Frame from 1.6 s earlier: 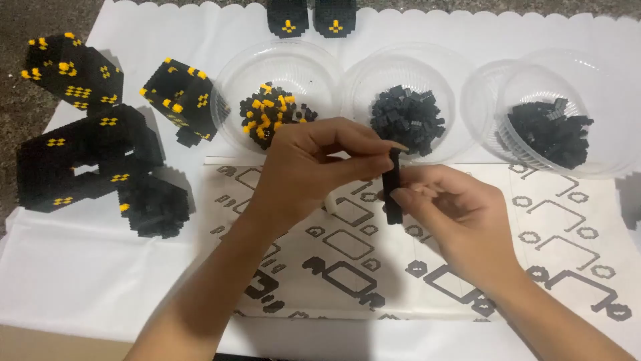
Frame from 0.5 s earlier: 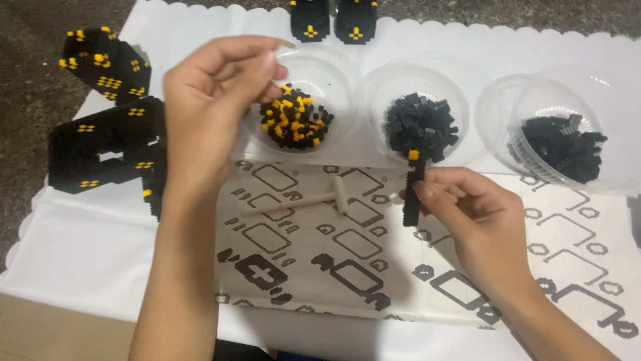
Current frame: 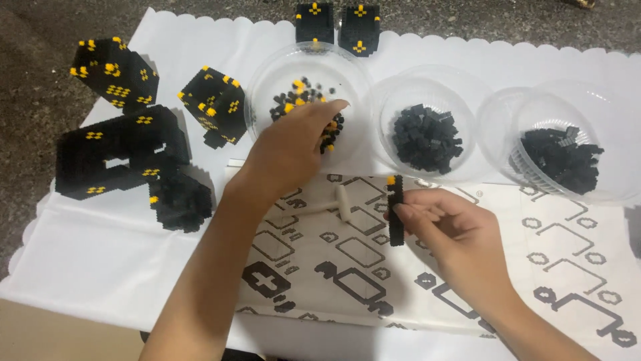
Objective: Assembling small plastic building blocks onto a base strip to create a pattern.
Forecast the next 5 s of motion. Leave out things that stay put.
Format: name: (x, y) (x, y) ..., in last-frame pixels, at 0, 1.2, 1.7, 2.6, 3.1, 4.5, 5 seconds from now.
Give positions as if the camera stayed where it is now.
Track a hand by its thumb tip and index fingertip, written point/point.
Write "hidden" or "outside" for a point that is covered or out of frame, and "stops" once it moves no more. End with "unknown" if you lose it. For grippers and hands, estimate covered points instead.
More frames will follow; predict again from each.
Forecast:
long black block strip with a yellow piece: (396, 211) (403, 211) (416, 216) (438, 225) (440, 225) (439, 230) (415, 229)
tiny black block: hidden hidden (422, 175) (429, 190) (429, 193) (429, 193) hidden
left hand: (308, 147)/(342, 102) (320, 115)/(326, 123) (400, 179)/(417, 161) (415, 190)/(424, 179) (417, 193)/(425, 182) (420, 195)/(425, 185) (398, 193)/(409, 173)
right hand: (403, 212)/(395, 207) (411, 212)/(403, 210) (423, 218)/(418, 187) (431, 208)/(421, 207) (430, 206)/(426, 209) (430, 206)/(427, 209) (406, 216)/(397, 214)

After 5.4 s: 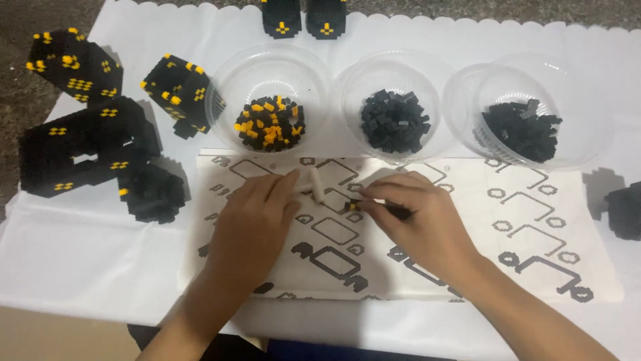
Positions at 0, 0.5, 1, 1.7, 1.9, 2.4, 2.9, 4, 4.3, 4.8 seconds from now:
long black block strip with a yellow piece: (381, 209) (383, 210) (388, 209) (384, 209) (385, 209) (385, 209) (388, 196) (389, 180) (385, 191) (325, 140)
small white plastic mallet: (303, 189) (331, 204) (346, 208) (342, 204) (338, 207) (340, 208) (288, 201) stops
left hand: (296, 200)/(297, 171) (315, 220)/(327, 194) (320, 231)/(343, 201) (317, 232)/(339, 194) (310, 232)/(337, 197) (309, 235)/(339, 200) (284, 182)/(290, 166) (379, 166)/(392, 139) (389, 171)/(394, 166) (329, 108)/(346, 107)
right hand: (363, 207)/(358, 193) (370, 206)/(362, 200) (370, 205)/(361, 199) (368, 206)/(363, 198) (368, 207)/(363, 198) (368, 206)/(362, 199) (370, 200)/(362, 184) (396, 175)/(413, 131) (397, 184)/(415, 129) (440, 141)/(438, 130)

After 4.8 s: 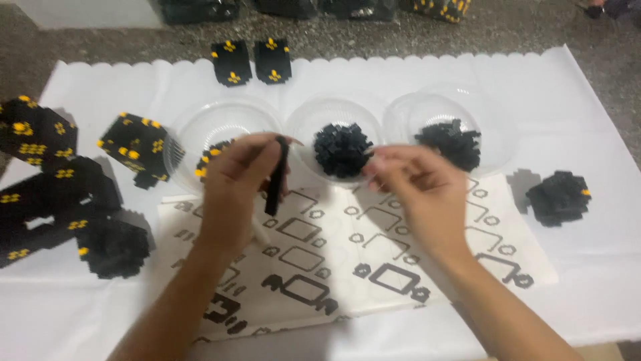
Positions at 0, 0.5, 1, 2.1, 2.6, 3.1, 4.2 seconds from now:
long black block strip with a yellow piece: (276, 176) (280, 179) (279, 178) (267, 169) (270, 174) (284, 187) (299, 203)
left hand: (276, 149)/(291, 146) (279, 149)/(290, 142) (279, 148)/(291, 143) (254, 138)/(268, 135) (261, 145)/(272, 143) (287, 160)/(294, 142) (314, 180)/(307, 165)
right hand: (374, 166)/(371, 157) (339, 145)/(320, 129) (328, 154)/(316, 144) (349, 141)/(338, 114) (349, 162)/(345, 133) (348, 170)/(347, 143) (345, 167)/(339, 158)

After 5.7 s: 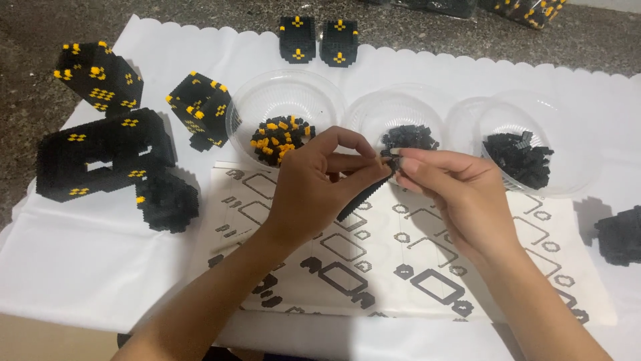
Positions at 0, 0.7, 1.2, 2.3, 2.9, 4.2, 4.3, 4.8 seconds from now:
long black block strip with a yellow piece: (363, 196) (362, 192) (363, 193) (366, 225) stops
small white plastic mallet: (238, 241) (238, 241) (238, 241) (293, 213) (311, 216) (324, 227) (330, 224) (337, 226)
left hand: (385, 171)/(373, 160) (382, 171)/(372, 161) (381, 171)/(372, 156) (299, 213)/(296, 195) (272, 259)/(298, 219) (293, 258)/(309, 222) (296, 256)/(313, 220) (296, 263)/(323, 219)
right hand: (410, 166)/(403, 154) (407, 168)/(401, 156) (404, 170)/(400, 159) (374, 233)/(358, 223) (367, 225)/(359, 211) (368, 226)/(358, 211) (369, 226)/(359, 210) (400, 228)/(385, 212)

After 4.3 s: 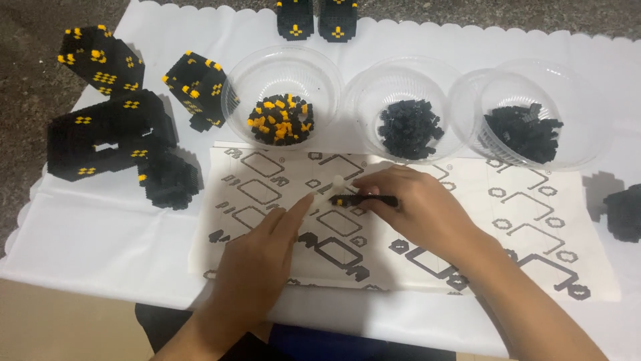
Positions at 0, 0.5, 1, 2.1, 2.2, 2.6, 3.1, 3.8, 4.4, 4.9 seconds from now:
long black block strip with a yellow piece: (365, 201) (363, 200) (366, 199) (362, 201) (361, 204) (378, 156) (387, 161) (311, 91) (281, 85) (250, 73)
small white plastic mallet: (322, 199) (330, 201) (344, 198) (282, 182) stops
left hand: (291, 231)/(308, 196) (294, 239)/(320, 196) (295, 234)/(327, 194) (278, 199)/(283, 177) (301, 201)/(304, 181) (375, 124)/(387, 103) (383, 150)/(387, 105) (304, 77)/(314, 47) (278, 61)/(290, 43) (248, 38)/(258, 28)
right hand: (364, 202)/(355, 186) (395, 203)/(380, 188) (397, 200)/(377, 173) (371, 206)/(365, 184) (370, 214)/(363, 191) (383, 178)/(385, 150) (397, 159)/(395, 149) (435, 121)/(432, 112) (492, 94)/(487, 86) (486, 69)/(484, 63)

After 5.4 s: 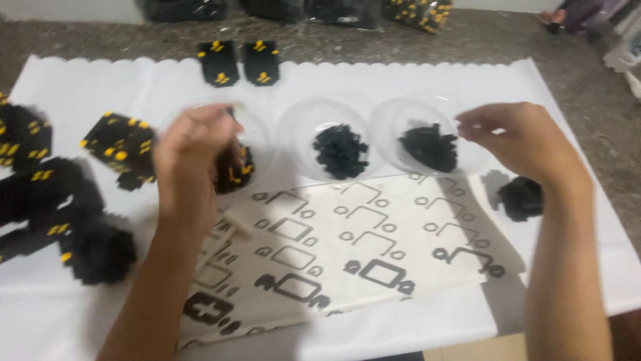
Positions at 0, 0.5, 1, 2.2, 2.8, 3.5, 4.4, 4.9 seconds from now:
long black block strip with a yellow piece: (230, 150) (331, 236) (330, 228) (284, 193) (316, 208) (310, 211) stops
small flat black block: hidden hidden (418, 142) (342, 167) (341, 171) (335, 173) stops
left hand: (229, 124)/(230, 115) (349, 219)/(352, 205) (349, 209)/(351, 196) (300, 169)/(307, 152) (324, 182)/(320, 167) (320, 183)/(319, 168) (318, 182)/(319, 164) (316, 182)/(318, 163)
right hand: (464, 132)/(459, 124) (418, 153)/(405, 133) (417, 151)/(403, 148) (344, 174)/(337, 160) (343, 181)/(343, 158) (345, 185)/(347, 168) (344, 184)/(346, 171) (341, 185)/(341, 172)

